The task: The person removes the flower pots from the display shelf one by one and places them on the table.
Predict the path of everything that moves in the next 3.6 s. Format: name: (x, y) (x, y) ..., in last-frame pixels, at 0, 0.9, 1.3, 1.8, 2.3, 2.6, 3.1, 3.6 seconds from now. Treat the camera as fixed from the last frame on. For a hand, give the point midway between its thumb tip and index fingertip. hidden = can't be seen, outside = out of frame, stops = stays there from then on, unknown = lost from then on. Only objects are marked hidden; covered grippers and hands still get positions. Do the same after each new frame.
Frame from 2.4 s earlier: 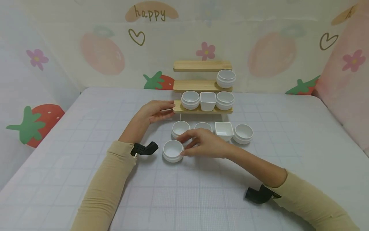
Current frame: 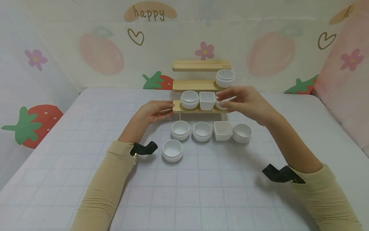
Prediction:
right hand: (214, 102) (231, 87) (232, 86) (229, 82) (227, 77) (226, 77) (220, 78) (220, 78)

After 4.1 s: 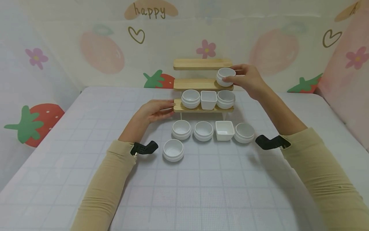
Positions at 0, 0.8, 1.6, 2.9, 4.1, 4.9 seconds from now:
round white flower pot: (226, 77) (224, 79) (222, 83) (222, 96) (220, 108) (212, 120)
right hand: (221, 77) (219, 79) (218, 82) (217, 95) (216, 108) (209, 120)

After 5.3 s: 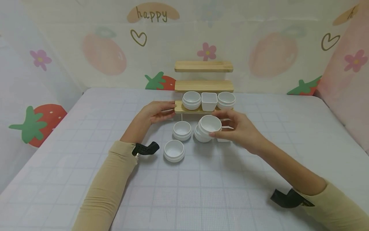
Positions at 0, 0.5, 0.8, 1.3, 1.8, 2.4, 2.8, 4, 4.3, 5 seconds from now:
round white flower pot: (210, 126) (206, 132) (204, 136) (202, 142) (200, 146) (198, 151) stops
right hand: (207, 125) (204, 131) (202, 134) (200, 139) (198, 144) (196, 148) (196, 149) (199, 147) (201, 145) (207, 134)

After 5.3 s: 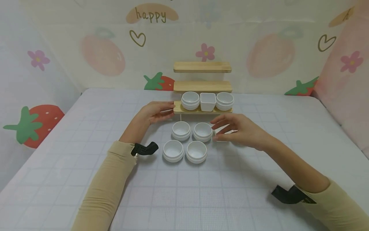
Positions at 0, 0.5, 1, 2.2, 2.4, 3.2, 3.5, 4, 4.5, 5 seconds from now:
right hand: (209, 130) (211, 125) (210, 118) (201, 100) (200, 97) (196, 95) (194, 96) (190, 98) (188, 99) (187, 100)

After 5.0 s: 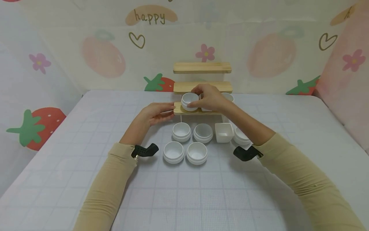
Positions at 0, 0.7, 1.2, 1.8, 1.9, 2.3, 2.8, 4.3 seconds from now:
round white flower pot: (190, 102) (190, 102) (190, 102) (190, 99) (190, 98) (189, 96) (191, 94) (204, 105)
right hand: (187, 101) (187, 101) (187, 102) (187, 98) (187, 97) (186, 95) (188, 94) (201, 105)

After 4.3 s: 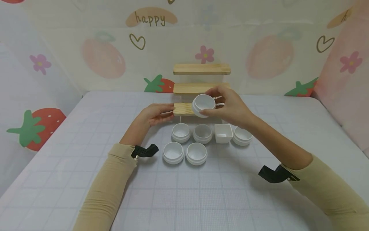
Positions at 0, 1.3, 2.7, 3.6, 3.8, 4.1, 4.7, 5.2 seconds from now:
round white flower pot: (204, 106) (218, 127) (221, 147) (220, 153) stops
right hand: (200, 105) (213, 125) (216, 144) (213, 149) (213, 149) (213, 150) (213, 150) (217, 146)

